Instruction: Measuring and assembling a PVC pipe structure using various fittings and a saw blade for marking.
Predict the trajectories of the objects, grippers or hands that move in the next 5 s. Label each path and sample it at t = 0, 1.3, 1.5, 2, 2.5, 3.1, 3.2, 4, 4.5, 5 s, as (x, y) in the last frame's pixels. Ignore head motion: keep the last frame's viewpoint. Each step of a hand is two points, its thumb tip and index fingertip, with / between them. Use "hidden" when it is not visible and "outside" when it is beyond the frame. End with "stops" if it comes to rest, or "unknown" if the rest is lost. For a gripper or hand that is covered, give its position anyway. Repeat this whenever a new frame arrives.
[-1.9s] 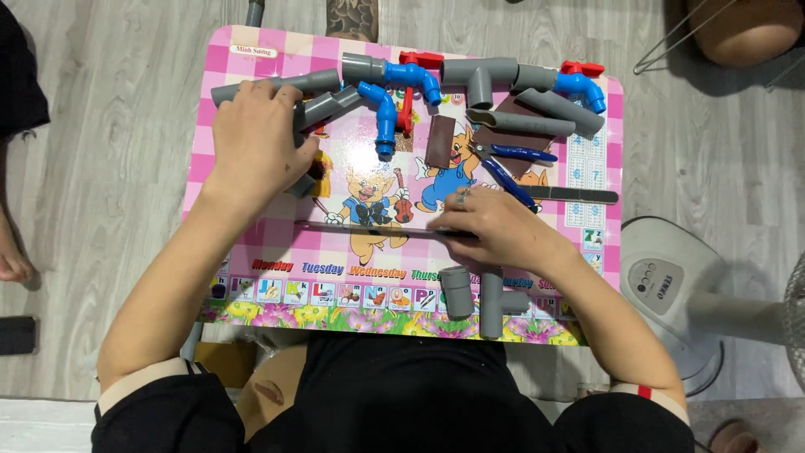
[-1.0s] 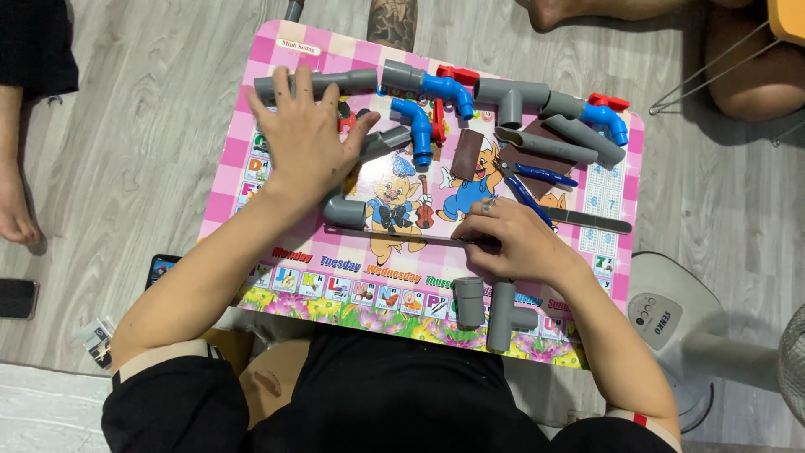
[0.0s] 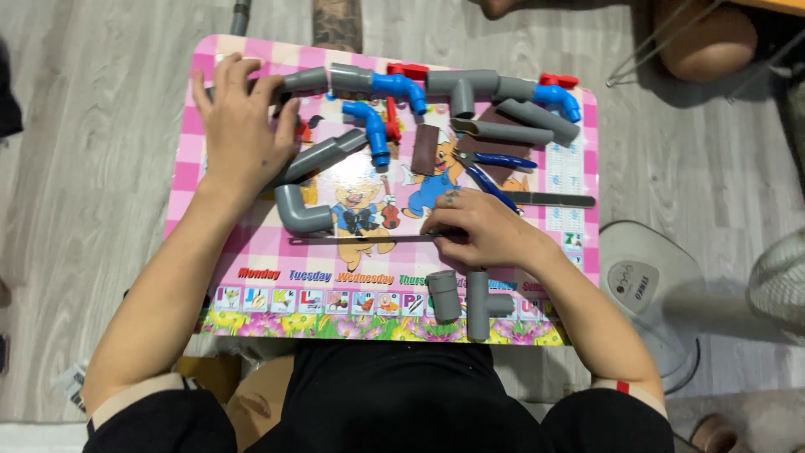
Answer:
blue plastic tap with red handle: (375, 128) (385, 132) (389, 132) (391, 133) (445, 201) (489, 188) (487, 188) (481, 185) (476, 197) (484, 183)
grey pipe with tee fitting attached: (274, 86) (271, 90) (271, 90) (271, 90) (271, 90) (260, 92) (264, 91) (339, 114) (376, 166) (378, 163)
left hand: (295, 103)/(280, 84) (376, 181)/(382, 167) (374, 176)/(387, 161) (367, 159)/(392, 159) (409, 225)/(423, 234) (306, 94)/(318, 88) (289, 84)/(310, 73) (329, 117)/(339, 94) (385, 170)/(402, 154) (381, 163)/(397, 147)
right hand: (442, 242)/(432, 232) (445, 237)/(442, 232) (446, 238)/(441, 233) (438, 243)/(435, 231) (459, 208)/(475, 170) (483, 180)/(479, 159) (478, 181)/(477, 162) (479, 187)/(480, 159) (465, 200)/(459, 175) (491, 178)/(491, 140)

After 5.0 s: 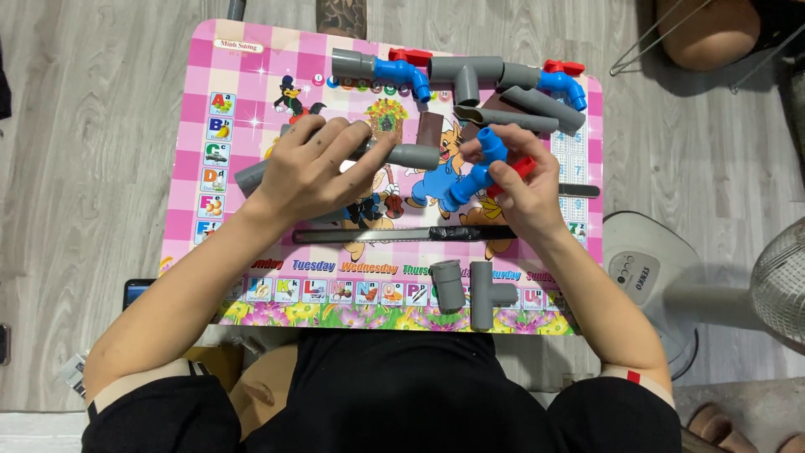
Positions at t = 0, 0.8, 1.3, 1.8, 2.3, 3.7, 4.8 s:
blue plastic tap with red handle: (483, 172) (473, 172) (458, 185) (437, 215) (433, 215) (89, 19) (175, 111)
grey pipe with tee fitting attached: (375, 152) (355, 150) (346, 161) (310, 179) (306, 171) (230, 91) (256, 71)
left hand: (378, 152)/(394, 135) (365, 149)/(393, 146) (379, 150)/(400, 162) (399, 196)/(427, 185) (411, 217)/(412, 182) (91, 24)/(162, 46) (205, 108)/(180, 70)
right hand: (490, 166)/(490, 127) (487, 175)/(489, 142) (472, 187)/(474, 170) (448, 221)/(451, 206) (486, 188)/(448, 217) (259, 125)/(223, 72) (300, 67)/(278, 57)

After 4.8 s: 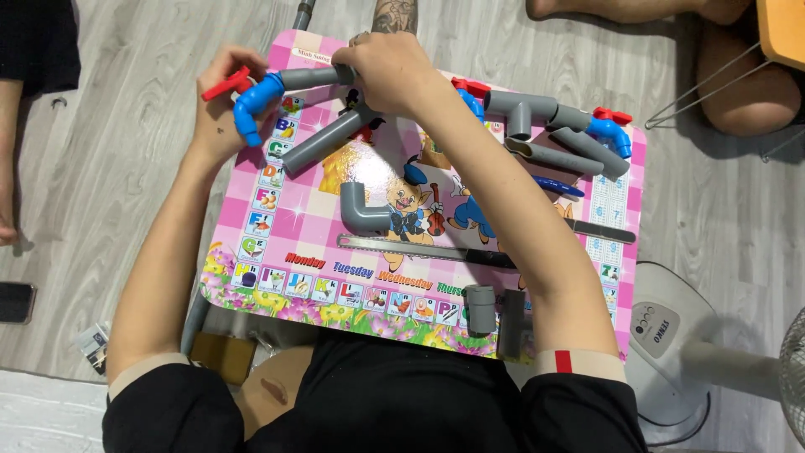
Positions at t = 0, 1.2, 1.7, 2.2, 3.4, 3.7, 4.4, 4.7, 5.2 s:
blue plastic tap with red handle: (252, 103) (293, 159) (295, 152) (299, 141) (288, 148) stops
grey pipe with tee fitting attached: (330, 77) (358, 90) stops
grey pipe with notched end: (330, 137) (368, 166) (460, 204) (489, 184) (451, 194) (451, 180) (439, 175) (437, 182) (433, 174)
saw blade with black taped handle: (444, 252) (444, 252) (444, 252) (444, 252) (444, 252) (454, 254) (494, 264) (499, 180) (489, 191)
left hand: (279, 104)/(266, 66) (304, 179)/(306, 146) (277, 138)/(278, 126) (309, 150)/(311, 118) (435, 208)/(441, 185) (425, 190)/(439, 176) (417, 183)/(418, 166) (425, 192)/(422, 169) (422, 187)/(414, 168)
right hand: (370, 78)/(351, 67) (414, 155)/(383, 137) (509, 216)/(494, 185) (527, 205)/(522, 169) (542, 192)/(565, 197) (503, 245)/(508, 245) (532, 271)/(539, 270) (514, 204)/(508, 192) (503, 211)/(500, 200)

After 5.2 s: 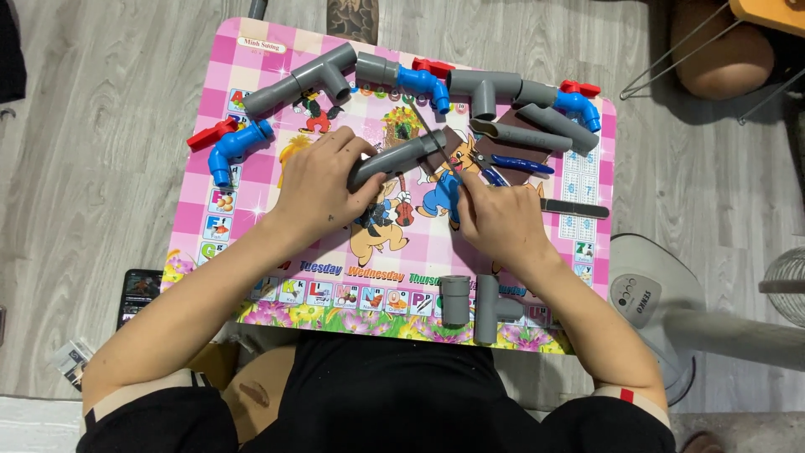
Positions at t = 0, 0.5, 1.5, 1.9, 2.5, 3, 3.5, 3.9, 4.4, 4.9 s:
grey pipe with notched end: (392, 160) (399, 163) (406, 162) stops
saw blade with black taped handle: (454, 172) (446, 203) (446, 205) (447, 202) stops
left hand: (380, 174)/(370, 154) (385, 179)/(383, 152) (397, 173)/(388, 156) stops
right hand: (467, 191)/(464, 180) (461, 199)/(462, 193) (460, 209)/(463, 210) (466, 206)/(467, 209) (464, 214)/(464, 213) (463, 221)/(462, 218) stops

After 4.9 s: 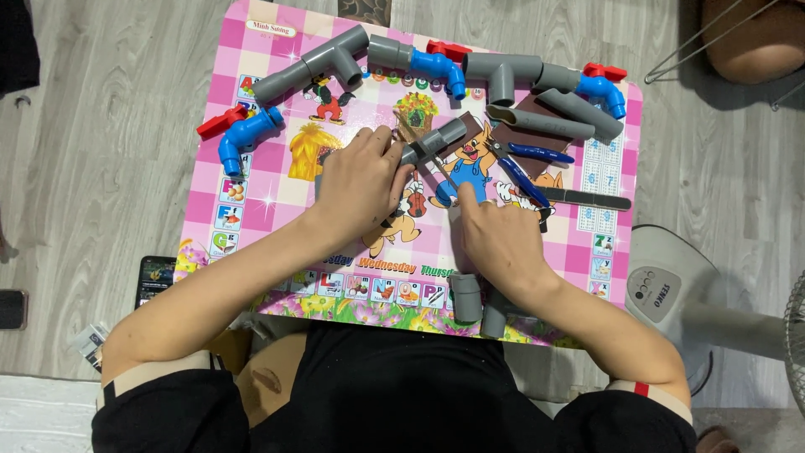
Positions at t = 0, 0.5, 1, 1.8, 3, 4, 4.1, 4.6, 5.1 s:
saw blade with black taped handle: (454, 187) (453, 189) (448, 183) (446, 182) (443, 178) (439, 174) (446, 186) (439, 177) (440, 175)
left hand: (409, 161)/(399, 142) (411, 160)/(402, 144) (411, 162)/(401, 148) (411, 164)/(403, 149) (412, 163)/(401, 153) (413, 164)/(398, 154) (410, 164)/(396, 154) (415, 167)/(399, 161) (415, 169)/(401, 162)
right hand: (476, 213)/(473, 208) (475, 213)/(472, 208) (468, 209)/(465, 204) (466, 208)/(462, 201) (460, 208)/(460, 198) (453, 209)/(455, 195) (457, 213)/(459, 203) (456, 207)/(456, 196) (461, 202)/(459, 192)

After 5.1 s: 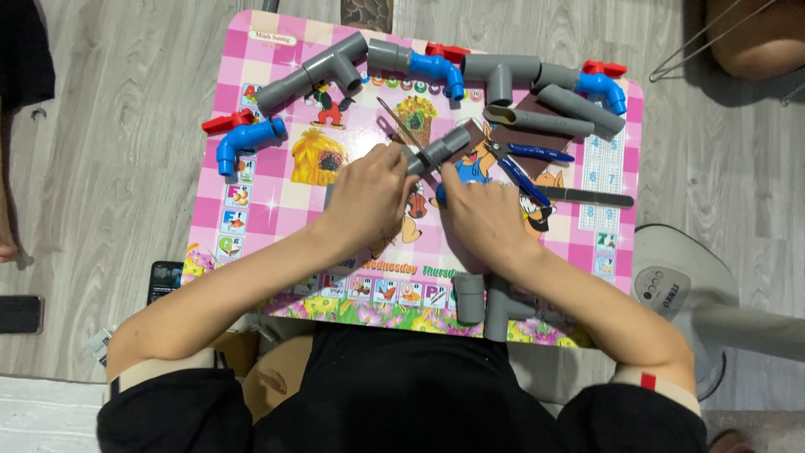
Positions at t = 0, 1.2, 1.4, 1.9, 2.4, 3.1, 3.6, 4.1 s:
grey pipe with notched end: (421, 161) (424, 155) (429, 160) (419, 160) (426, 153) (408, 146) (400, 147) (344, 182)
saw blade with black taped handle: (440, 172) (452, 184) (444, 176) (465, 144) (464, 160) (471, 155) stops
short grey pipe coupling: (469, 299) (469, 299) (469, 299) (469, 299) (469, 299) (469, 299) (463, 281) (444, 204)
grey tee fitting: (499, 308) (499, 308) (499, 308) (499, 308) (499, 308) (499, 308) (506, 305) (479, 230)
left hand: (414, 165)/(400, 160) (416, 174)/(401, 165) (420, 173)/(404, 163) (421, 175)/(403, 148) (434, 193)/(442, 182) (416, 190)/(425, 171) (410, 194)/(423, 179) (335, 159)/(340, 144)
right hand: (462, 198)/(459, 189) (465, 210)/(465, 198) (464, 204)/(462, 190) (469, 165)/(472, 160) (473, 179)/(478, 170) (482, 352)/(446, 258) (493, 294)/(436, 258) (457, 241)/(420, 185)

